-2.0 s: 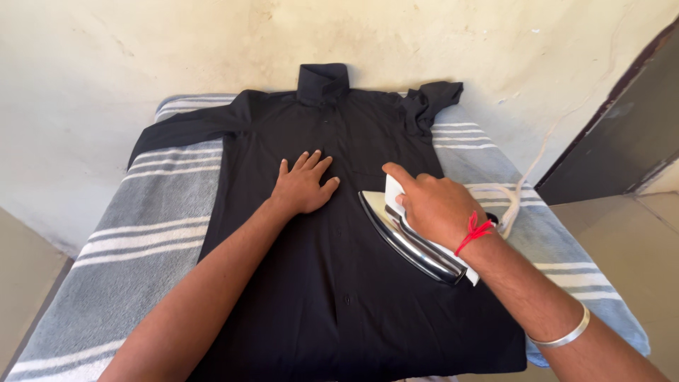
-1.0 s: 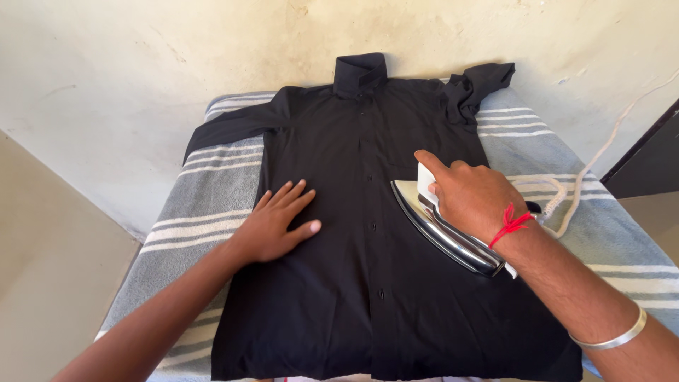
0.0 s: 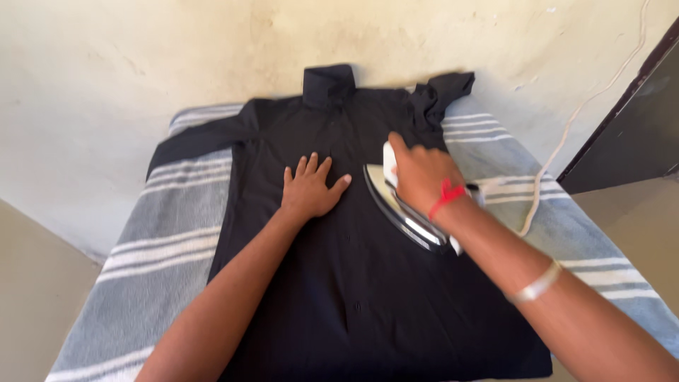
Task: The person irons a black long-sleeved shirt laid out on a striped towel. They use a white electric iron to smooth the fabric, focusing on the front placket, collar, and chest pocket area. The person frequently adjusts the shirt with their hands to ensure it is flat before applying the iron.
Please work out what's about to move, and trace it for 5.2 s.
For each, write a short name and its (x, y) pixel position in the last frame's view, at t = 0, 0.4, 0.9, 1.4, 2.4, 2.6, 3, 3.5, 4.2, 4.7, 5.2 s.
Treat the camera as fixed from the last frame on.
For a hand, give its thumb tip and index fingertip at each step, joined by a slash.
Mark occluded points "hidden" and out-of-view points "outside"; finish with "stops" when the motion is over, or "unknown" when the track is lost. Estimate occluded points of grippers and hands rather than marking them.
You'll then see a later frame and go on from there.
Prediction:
white electric iron: (414, 204) (393, 174) (427, 238) (421, 222) (440, 292) (436, 249) (438, 213) (479, 307) (444, 265) (413, 206) (421, 259)
left hand: (349, 181)/(326, 159) (340, 177)/(325, 159) (333, 178)/(324, 160) stops
right hand: (396, 170)/(395, 142) (374, 148)/(384, 129) (393, 207)/(409, 192) (377, 206)/(399, 185) (401, 295)/(423, 266) (404, 246)/(425, 225) (404, 211)/(425, 192) (441, 317)/(464, 289) (403, 254)/(433, 232) (378, 190)/(401, 181) (387, 265)/(409, 245)

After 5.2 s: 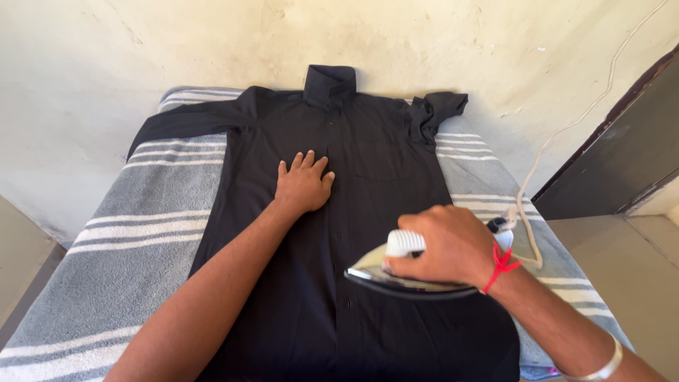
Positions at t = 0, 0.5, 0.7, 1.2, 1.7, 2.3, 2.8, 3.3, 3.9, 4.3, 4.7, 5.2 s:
white electric iron: (422, 263) (414, 267) (406, 272) (402, 272) (410, 216) (419, 243) (413, 191) (421, 234) (411, 199) (404, 182) (411, 219) (400, 192)
right hand: (389, 266)/(411, 249) (373, 255)/(402, 239) (371, 269)/(396, 250) (364, 262)/(394, 246) (375, 191)/(403, 184) (382, 224)/(408, 213) (382, 167)/(408, 162) (391, 218)/(411, 203) (383, 177)/(408, 165) (379, 163)/(399, 152) (381, 202)/(401, 188) (372, 168)/(394, 151)

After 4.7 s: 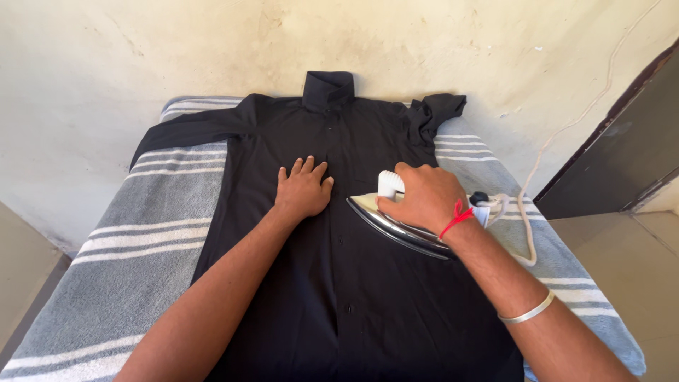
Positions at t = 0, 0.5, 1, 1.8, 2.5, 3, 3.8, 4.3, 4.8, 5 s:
white electric iron: (412, 218) (401, 191) (395, 175) (402, 189) (408, 210) (420, 266) (414, 271) (425, 279) (420, 193) (426, 171)
right hand: (381, 202)/(402, 187) (372, 168)/(393, 151) (365, 155)/(383, 137) (376, 171)/(395, 149) (377, 201)/(394, 184) (384, 271)/(407, 248) (375, 264)/(397, 245) (384, 262)/(412, 245) (388, 174)/(413, 161) (395, 154)/(416, 141)

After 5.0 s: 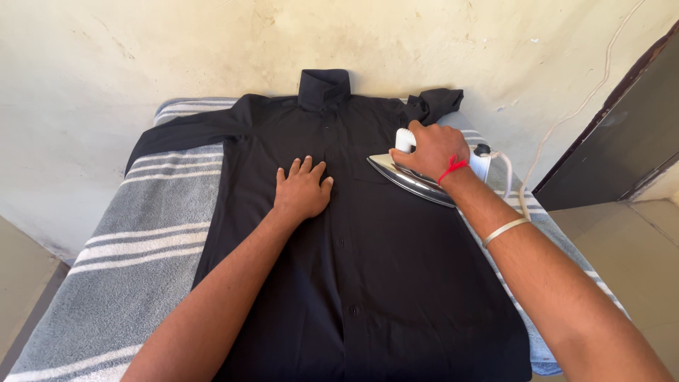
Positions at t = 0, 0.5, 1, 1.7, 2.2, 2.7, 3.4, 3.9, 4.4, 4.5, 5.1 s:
white electric iron: (424, 170) (440, 218) (455, 274) (419, 221) (429, 284) (415, 208) (423, 225) (419, 209) (408, 196) (412, 209) (417, 238)
right hand: (393, 153)/(414, 140) (409, 218)/(428, 198) (421, 279)/(447, 252) (382, 206)/(407, 195) (387, 270)/(413, 250) (379, 183)/(409, 173) (389, 203)/(415, 186) (389, 185)/(412, 169) (382, 175)/(397, 155) (392, 187)/(401, 165) (396, 204)/(399, 182)

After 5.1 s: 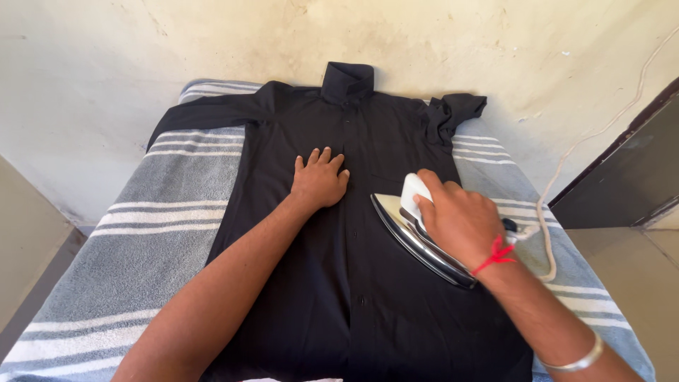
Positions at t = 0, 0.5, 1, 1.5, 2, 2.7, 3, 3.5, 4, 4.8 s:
white electric iron: (435, 236) (423, 196) (435, 205) (431, 188) (409, 158) (391, 122) (391, 129) (387, 147) (380, 117) (377, 132)
left hand: (347, 174)/(339, 154) (348, 172)/(341, 152) (445, 203)/(442, 158) (458, 225)/(461, 169) (441, 192)/(419, 140) (410, 145)/(399, 98) (408, 153)/(397, 107) (403, 177)/(392, 124) (393, 141)/(383, 93) (392, 160)/(379, 109)
right hand: (418, 199)/(423, 178) (385, 176)/(384, 147) (407, 327)/(397, 273) (457, 302)/(478, 253) (457, 297)/(474, 254) (405, 245)/(427, 196) stops

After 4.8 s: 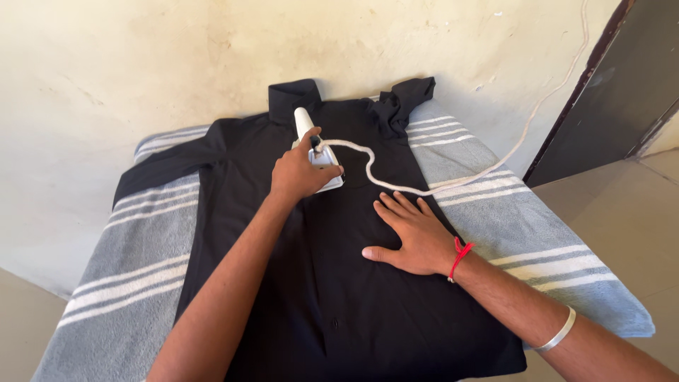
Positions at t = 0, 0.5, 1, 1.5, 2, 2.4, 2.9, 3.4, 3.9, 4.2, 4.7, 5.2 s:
white electric iron: (314, 151) (316, 156) (327, 155) (340, 146) (348, 160) (350, 169) (348, 170) (352, 172) (355, 193) (357, 204) (356, 211) (361, 238)
left hand: (340, 172)/(316, 127) (345, 177)/(322, 132) (355, 176)/(331, 131) (351, 166)/(334, 130) (361, 183)/(346, 140) (373, 172)/(359, 151) (308, 180)/(307, 167) (305, 181)/(301, 161) (298, 180)/(303, 169) (305, 184)/(303, 170) stops
right hand: (367, 255)/(379, 203) (368, 255)/(380, 204) (367, 255)/(380, 206) (367, 255)/(380, 207) (369, 255)/(377, 212) (386, 214)/(401, 221) (373, 189)/(376, 176) (363, 158)/(351, 131) (377, 175)/(359, 155) (378, 183)/(358, 167) (320, 204)/(350, 186) (323, 235)/(356, 215)

